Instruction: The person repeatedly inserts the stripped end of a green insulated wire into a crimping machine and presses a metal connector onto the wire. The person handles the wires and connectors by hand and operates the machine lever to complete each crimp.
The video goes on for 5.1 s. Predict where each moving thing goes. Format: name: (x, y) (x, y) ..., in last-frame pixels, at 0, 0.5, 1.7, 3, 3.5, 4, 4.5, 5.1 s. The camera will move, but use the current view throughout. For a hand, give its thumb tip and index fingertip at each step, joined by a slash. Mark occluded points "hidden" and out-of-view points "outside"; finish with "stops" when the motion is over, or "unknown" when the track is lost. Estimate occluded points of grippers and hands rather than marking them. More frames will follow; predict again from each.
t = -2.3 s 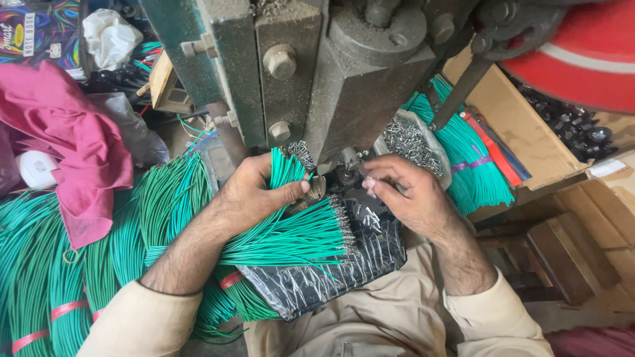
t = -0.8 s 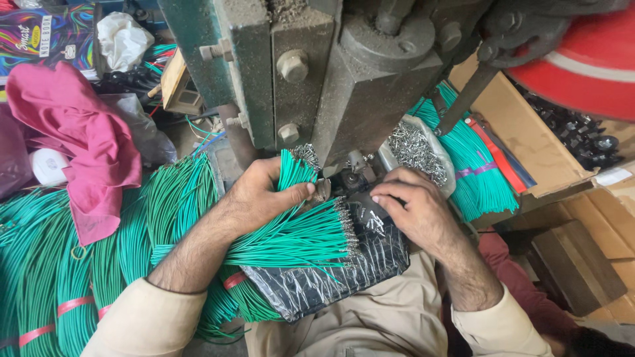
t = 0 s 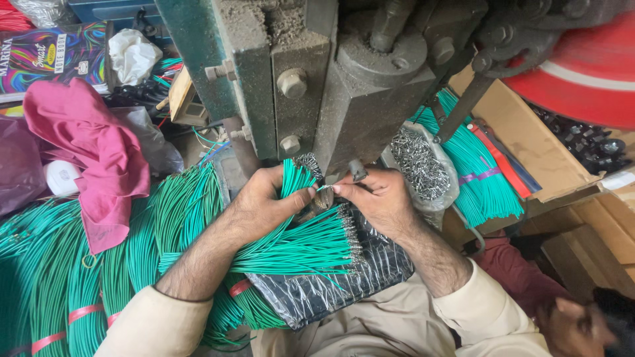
right hand: (339, 189)/(338, 188) (354, 204)/(347, 197) (339, 188)/(340, 187) (354, 190)/(347, 187) (340, 187)/(341, 188) (369, 205)/(362, 200) (378, 211)/(379, 206) (339, 188)/(338, 186)

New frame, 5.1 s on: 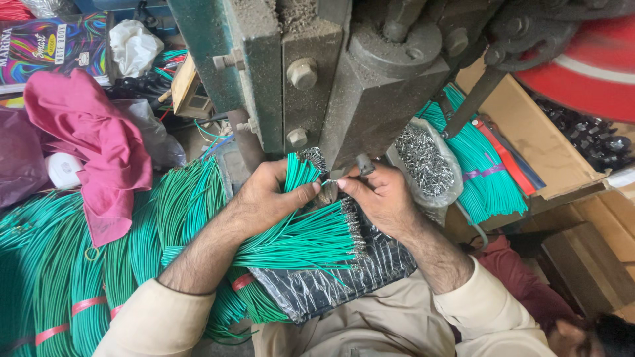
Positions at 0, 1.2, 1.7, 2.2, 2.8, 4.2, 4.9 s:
right hand: (342, 183)/(340, 181) (388, 208)/(383, 196) (357, 179)/(350, 177) (342, 181)/(342, 181) (381, 220)/(376, 207) (346, 181)/(343, 181) (375, 210)/(376, 199)

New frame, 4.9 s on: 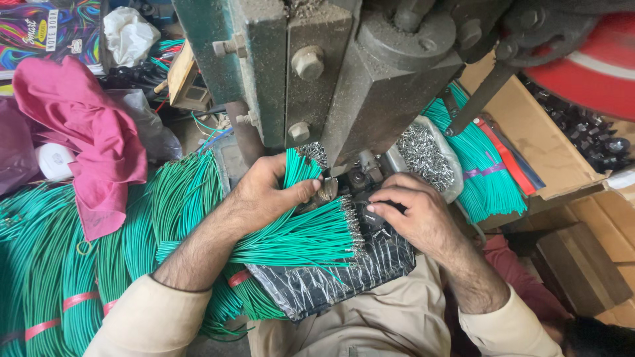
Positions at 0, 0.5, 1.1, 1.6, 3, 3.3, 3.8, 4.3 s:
right hand: (374, 207)/(375, 197) (359, 180)/(352, 176) (345, 176)/(340, 175) (376, 220)/(374, 214) (362, 203)/(356, 197) (379, 229)/(374, 222) (349, 176)/(346, 172) (341, 179)/(340, 177)

